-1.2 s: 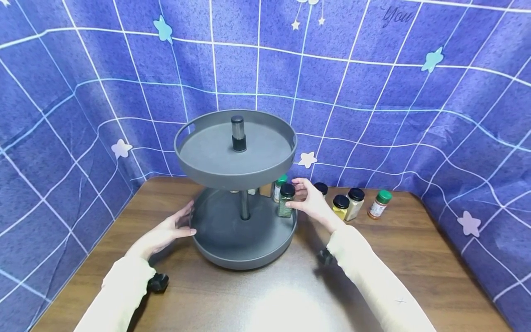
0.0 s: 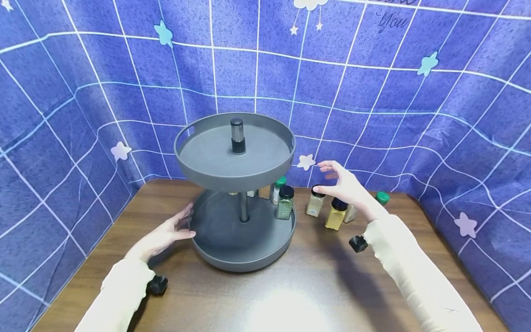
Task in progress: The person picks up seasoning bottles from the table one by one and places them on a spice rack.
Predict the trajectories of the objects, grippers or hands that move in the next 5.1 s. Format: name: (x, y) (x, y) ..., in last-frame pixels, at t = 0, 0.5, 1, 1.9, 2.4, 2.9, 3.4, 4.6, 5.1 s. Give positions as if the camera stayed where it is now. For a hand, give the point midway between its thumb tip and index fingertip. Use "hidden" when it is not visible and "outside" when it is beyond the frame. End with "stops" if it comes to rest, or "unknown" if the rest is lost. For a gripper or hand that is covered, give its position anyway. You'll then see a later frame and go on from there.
green-capped bottle of red spice: (381, 200) (381, 200) (381, 200) (381, 200) (381, 200) (378, 206) (378, 205) (376, 198) (373, 192)
right hand: (311, 177) (332, 168) (353, 166) (372, 180) (374, 189) (375, 195) (374, 197) (372, 190) (370, 183)

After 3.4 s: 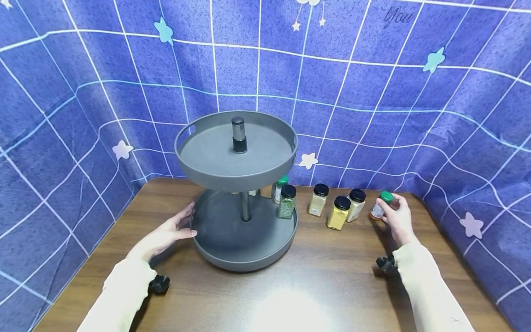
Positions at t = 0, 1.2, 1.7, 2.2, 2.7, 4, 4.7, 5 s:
green-capped bottle of red spice: (382, 206) (380, 199) (376, 193) (376, 184) (374, 177) (341, 173) (325, 178) (317, 181)
right hand: (377, 197) (375, 190) (374, 183) (371, 174) (369, 167) (336, 161) (321, 167) (313, 170)

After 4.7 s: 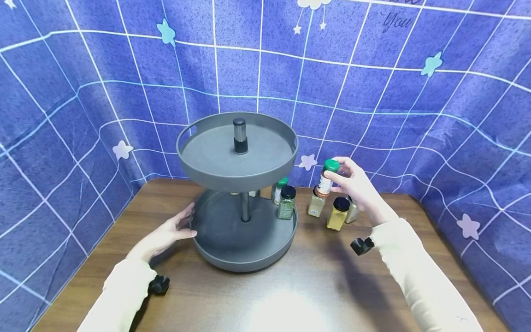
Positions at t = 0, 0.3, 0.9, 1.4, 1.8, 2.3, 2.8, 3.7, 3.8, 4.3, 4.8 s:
green-capped bottle of red spice: (328, 178) (319, 180) (308, 188) (302, 194) (296, 201) (292, 207) (290, 212) (291, 217) stops
right hand: (321, 168) (313, 171) (302, 178) (295, 186) (289, 191) (284, 198) (284, 204) (285, 209) (285, 210) (286, 208) (296, 199)

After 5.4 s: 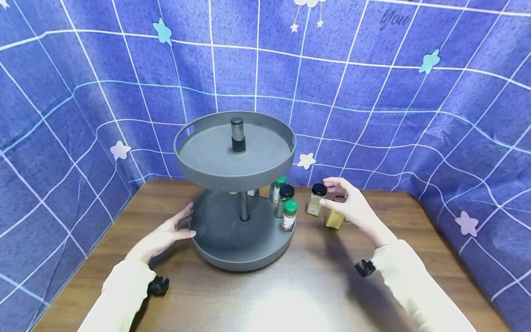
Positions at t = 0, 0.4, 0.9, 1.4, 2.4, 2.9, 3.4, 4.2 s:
right hand: (317, 191) (329, 194) (334, 199) (334, 201) (331, 204) (331, 205) (331, 206) (328, 202)

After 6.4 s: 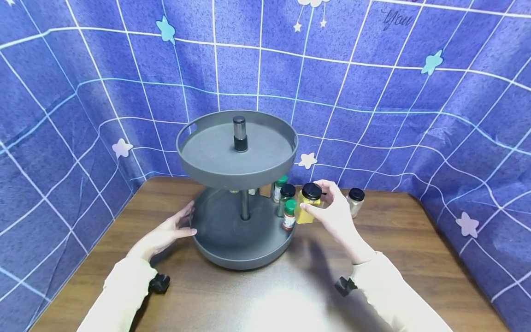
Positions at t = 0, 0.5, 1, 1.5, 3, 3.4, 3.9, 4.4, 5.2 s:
black-lidded jar of yellow powder: (309, 203) (294, 207) (285, 215) (283, 217) (281, 229) (285, 224) stops
right hand: (302, 195) (289, 198) (279, 208) (276, 212) (274, 221) (280, 219) (292, 216) (296, 220) (288, 227)

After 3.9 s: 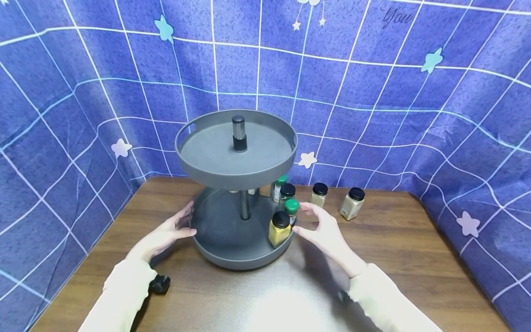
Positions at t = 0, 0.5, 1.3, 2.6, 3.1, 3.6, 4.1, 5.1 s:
right hand: (291, 216) (295, 220) (288, 227) (286, 226) (287, 224) (287, 220) (286, 216) (288, 227)

